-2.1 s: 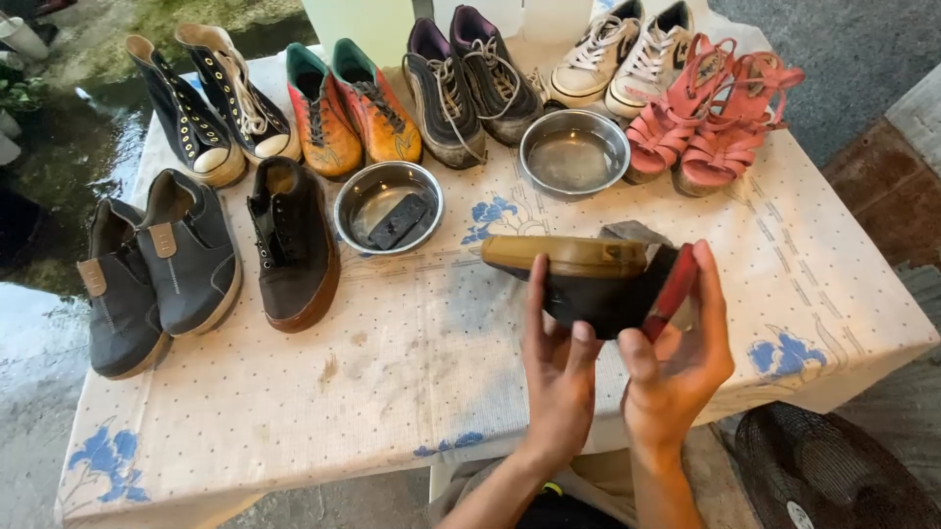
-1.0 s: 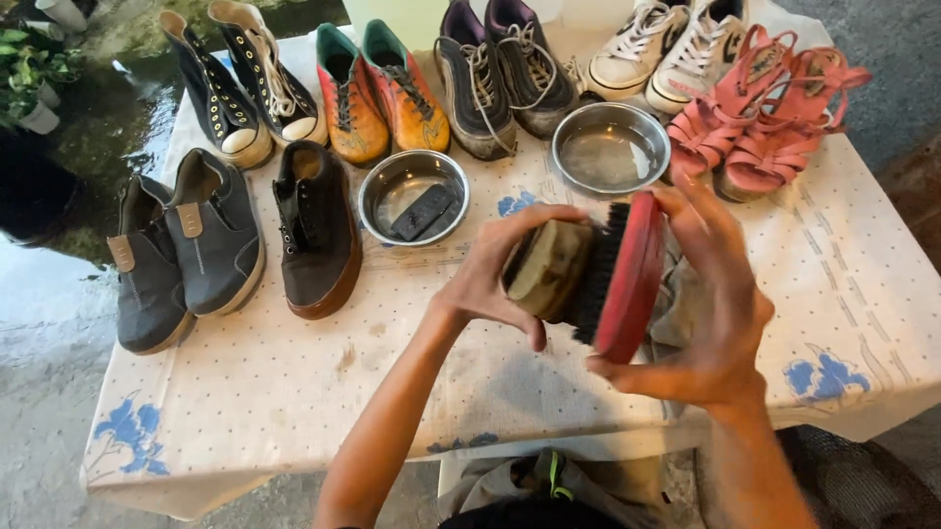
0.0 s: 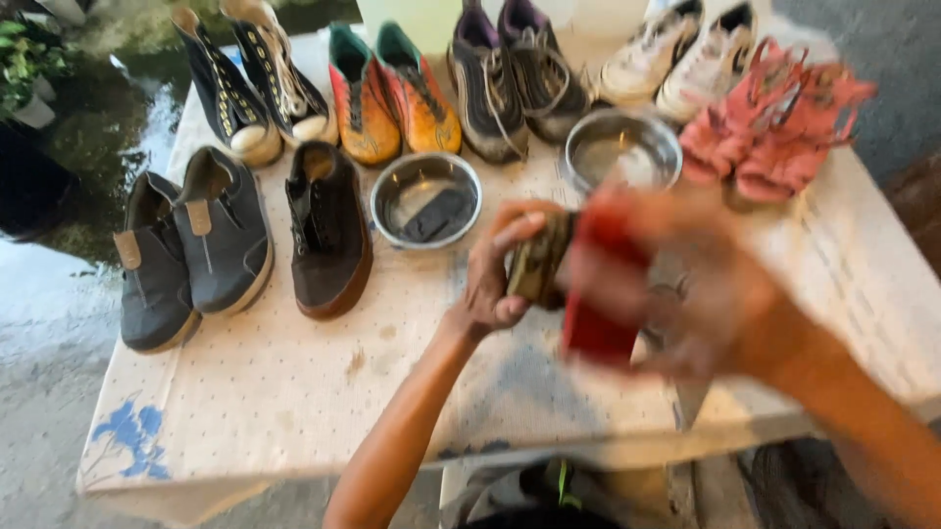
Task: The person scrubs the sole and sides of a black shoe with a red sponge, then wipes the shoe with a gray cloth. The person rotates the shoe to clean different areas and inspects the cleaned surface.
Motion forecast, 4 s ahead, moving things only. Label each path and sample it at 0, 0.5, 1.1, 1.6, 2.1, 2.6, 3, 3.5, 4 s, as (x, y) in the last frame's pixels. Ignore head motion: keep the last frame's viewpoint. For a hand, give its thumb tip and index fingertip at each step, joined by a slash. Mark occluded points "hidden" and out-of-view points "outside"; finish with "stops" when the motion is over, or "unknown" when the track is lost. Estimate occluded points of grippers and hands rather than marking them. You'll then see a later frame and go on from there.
black sneaker with gum sole: (544, 260) (545, 255) (549, 231) (552, 217) (566, 207) (558, 239) (556, 261) (553, 261) (525, 245)
red scrub brush: (606, 282) (610, 249) (613, 235) (632, 206) (638, 210) (631, 190) (618, 236) (595, 214) (587, 221)
left hand: (517, 305)/(540, 222) (513, 303)/(553, 215) (507, 278)/(549, 192) (501, 255)/(536, 173) (520, 241)/(550, 157) (509, 278)/(552, 193) (512, 296)/(559, 208) (495, 297)/(539, 213) (474, 276)/(514, 198)
right hand: (576, 324)/(585, 248) (576, 312)/(586, 218) (551, 293)/(570, 225) (568, 286)/(618, 185) (587, 275)/(626, 195) (601, 287)/(616, 173) (621, 297)/(602, 184) (591, 250)/(570, 171) (580, 256)/(564, 156)

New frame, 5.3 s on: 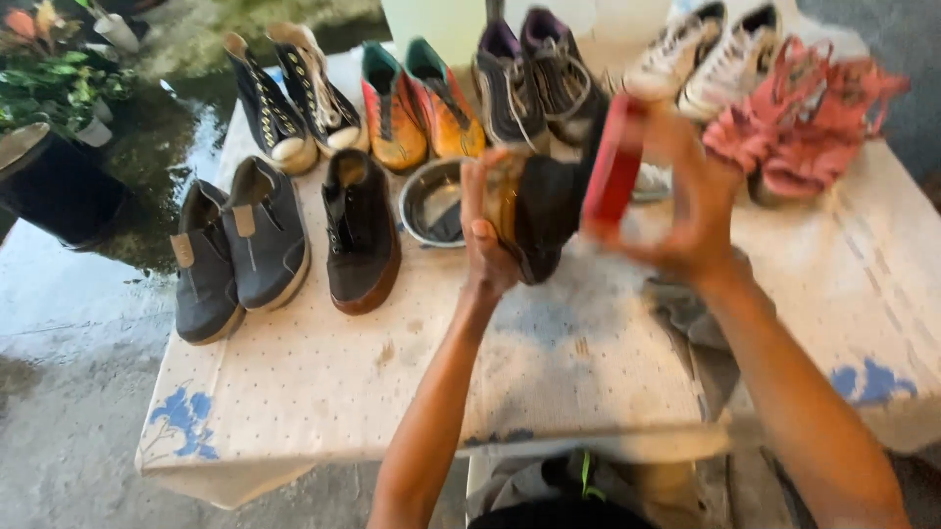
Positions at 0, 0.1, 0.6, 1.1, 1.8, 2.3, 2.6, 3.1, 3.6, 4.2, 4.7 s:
black sneaker with gum sole: (535, 209) (543, 210) (550, 222) (560, 196) (574, 202) (561, 207) (563, 192) (568, 189) (568, 186) (570, 217) (531, 277)
red scrub brush: (612, 168) (620, 170) (619, 199) (618, 191) (671, 132) (615, 196) (617, 181) (625, 175) (633, 168) (635, 202) (573, 242)
left hand: (477, 229)/(514, 160) (478, 229)/(515, 158) (488, 233)/(522, 156) (533, 213)/(560, 138) (541, 219)/(551, 144) (530, 213)/(549, 139) (534, 210)/(554, 140) (542, 192)/(561, 124) (534, 186)/(557, 121) (522, 238)/(560, 162) (478, 298)/(521, 227)
right hand: (581, 243)/(620, 131) (586, 238)/(622, 144) (599, 236)/(634, 146) (591, 240)/(600, 140) (623, 203)/(659, 100) (585, 224)/(595, 167) (592, 225)/(601, 165) (596, 223)/(608, 157) (609, 200)/(612, 150) (624, 267)/(618, 166) (566, 275)/(548, 205)

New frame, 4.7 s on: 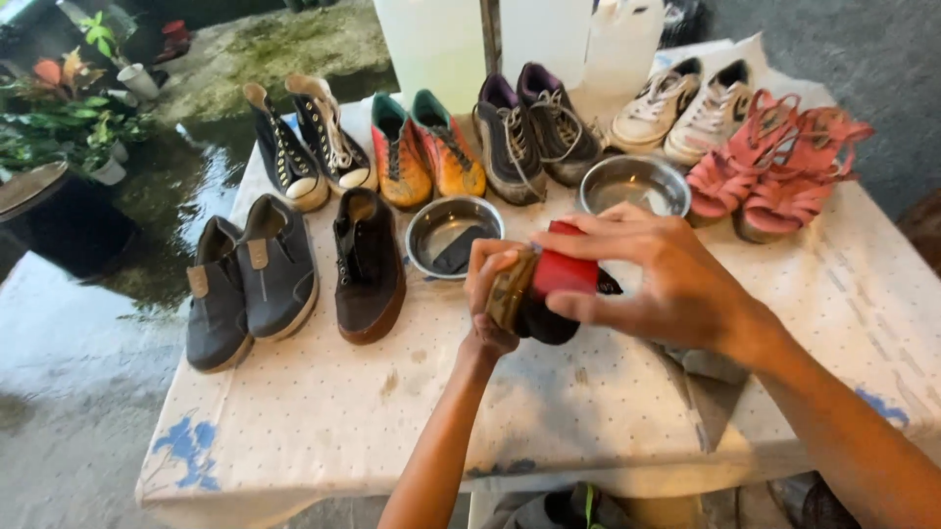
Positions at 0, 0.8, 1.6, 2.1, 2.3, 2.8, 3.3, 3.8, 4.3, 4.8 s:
black sneaker with gum sole: (529, 301) (518, 340) (519, 357) (529, 301) (530, 291) (547, 256) (564, 248) (563, 239) (567, 234) (558, 226)
red scrub brush: (566, 267) (551, 293) (546, 309) (573, 279) (578, 281) (596, 253) (648, 191) (615, 231) (659, 173) (603, 231)
left hand: (481, 321)/(519, 256) (488, 319)/(496, 305) (518, 351)/(503, 334) (494, 338)/(526, 272) (495, 321)/(529, 254) (513, 273)/(542, 205) (517, 270)/(540, 200) (529, 259)/(549, 192) (522, 250)/(541, 184) (532, 247)/(545, 183)
right hand: (559, 297)/(544, 235) (545, 330)/(528, 261) (541, 352)/(525, 279) (562, 337)/(559, 246) (577, 316)/(567, 230) (576, 300)/(582, 211) (606, 253)/(634, 170) (600, 285)/(606, 208) (607, 232)/(642, 164) (586, 280)/(599, 210)

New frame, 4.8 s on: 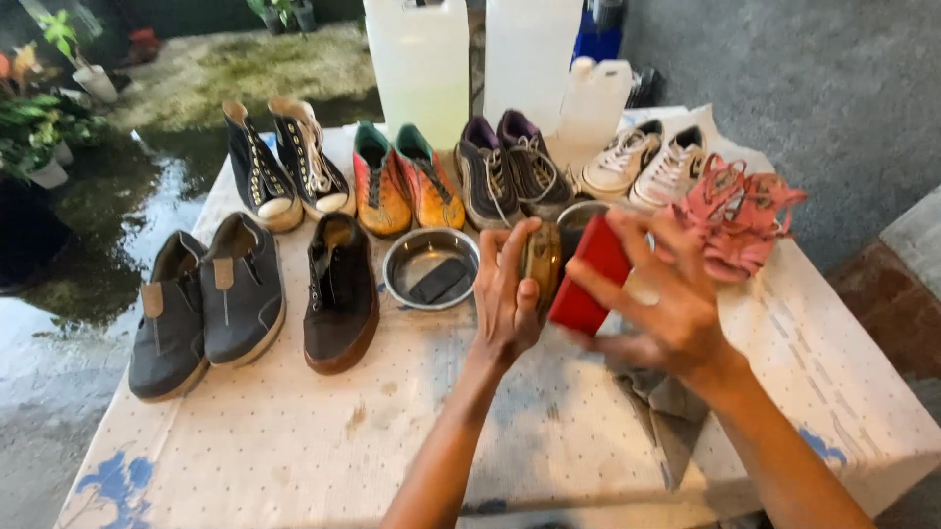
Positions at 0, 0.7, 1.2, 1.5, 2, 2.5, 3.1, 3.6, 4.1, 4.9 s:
black sneaker with gum sole: (545, 269) (570, 279) (568, 298) (564, 297) (557, 297) (556, 290) (558, 299) (521, 323) (535, 330) (561, 336)
red scrub brush: (590, 276) (641, 246) (618, 262) (615, 257) (624, 270) (620, 258) (618, 307) (633, 216) (622, 282) (640, 306)
left hand: (523, 287)/(533, 227) (537, 291)/(552, 232) (525, 314)/(551, 250) (519, 313)/(546, 251) (510, 322)/(534, 256) (514, 310)/(538, 248) (514, 313)/(541, 253) (456, 348)/(493, 285) (538, 391)/(496, 306) (615, 395)/(576, 370)
right hand: (570, 322)/(588, 257) (598, 296)/(623, 238) (605, 315)/(597, 236) (601, 324)/(597, 240) (606, 338)/(603, 251) (597, 333)/(595, 244) (606, 349)/(607, 264) (636, 223)/(639, 190) (617, 297)/(610, 237) (595, 353)/(611, 288)

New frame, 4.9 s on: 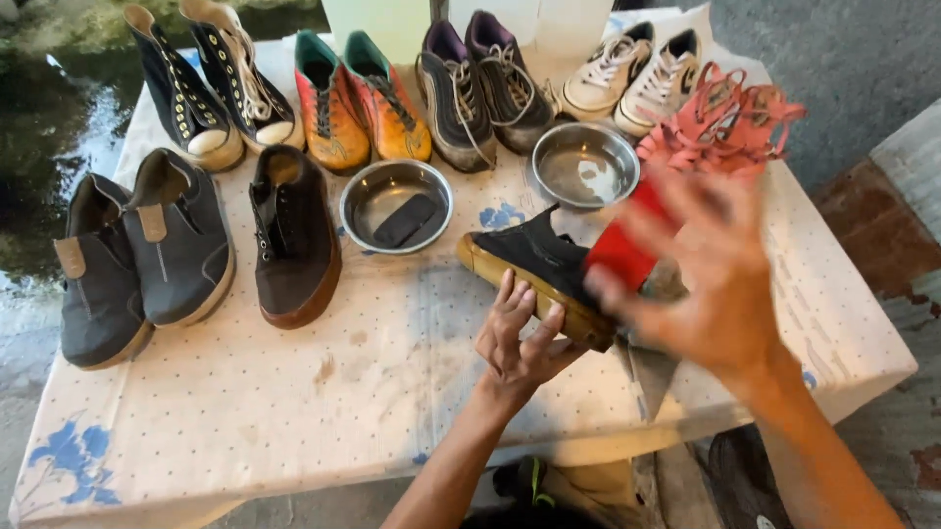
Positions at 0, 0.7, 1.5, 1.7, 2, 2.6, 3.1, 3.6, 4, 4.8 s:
black sneaker with gum sole: (541, 275) (541, 276) (553, 278) (554, 278) (550, 274) (542, 274) (563, 288) (574, 302) (572, 299) (583, 300)
red scrub brush: (632, 242) (631, 261) (646, 297) (650, 295) (638, 313) (618, 318) (658, 334) (674, 339) (667, 327) (686, 329)
left hand: (599, 335)/(558, 312) (599, 330)/(566, 314) (593, 335)/(569, 314) (585, 330)/(562, 312) (586, 339)/(551, 311) (580, 343)/(541, 314) (589, 360)/(573, 325) (583, 376)/(587, 328) (589, 384)/(596, 332) (595, 384)/(609, 335)
right hand: (579, 298)/(599, 222) (569, 293)/(614, 228) (610, 329)/(644, 265) (618, 339)/(651, 271) (607, 370)/(638, 294) (618, 411)/(627, 284) (701, 383)/(606, 318) (700, 379)/(610, 316) (711, 372)/(615, 320) (707, 379)/(623, 315)

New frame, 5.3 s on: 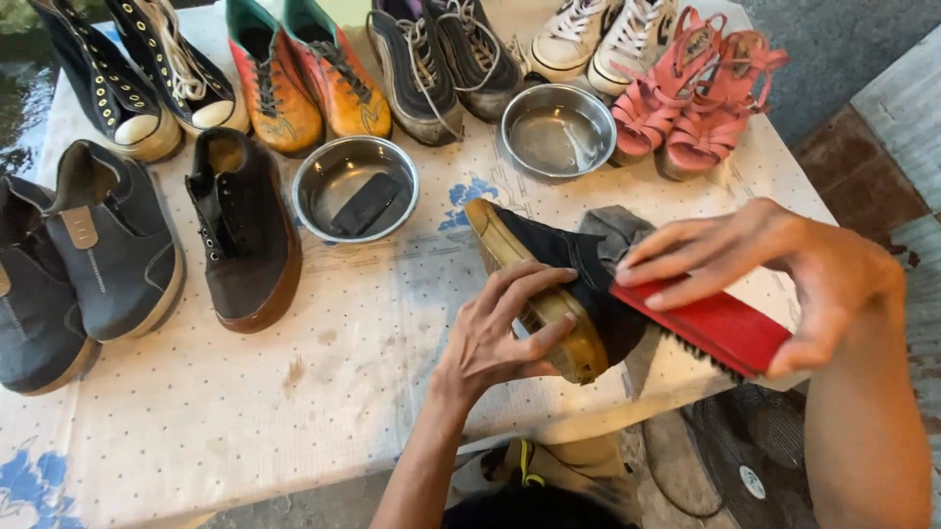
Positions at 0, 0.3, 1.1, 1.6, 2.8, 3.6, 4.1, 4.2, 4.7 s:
black sneaker with gum sole: (562, 284) (564, 283) (555, 283) (555, 282) (518, 188) (507, 176) (503, 171) (495, 185) (515, 170)
red scrub brush: (703, 323) (679, 318) (684, 334) (676, 337) (604, 138) (554, 60) (564, 60) (547, 132) (588, 105)
left hand: (570, 359)/(568, 321) (562, 316)/(574, 322) (581, 350)/(574, 294) (592, 346)/(577, 287) (540, 210)/(502, 119) (491, 113)/(495, 67) (490, 126)/(484, 73) (495, 127)/(484, 76) (497, 139)/(494, 78)
right hand: (767, 366)/(652, 300) (720, 377)/(628, 304) (740, 383)/(634, 312) (706, 384)/(622, 311) (582, 239)/(587, 126) (508, 137)/(526, 25) (541, 167)/(532, 54) (540, 192)/(514, 98) (582, 137)/(551, 37)

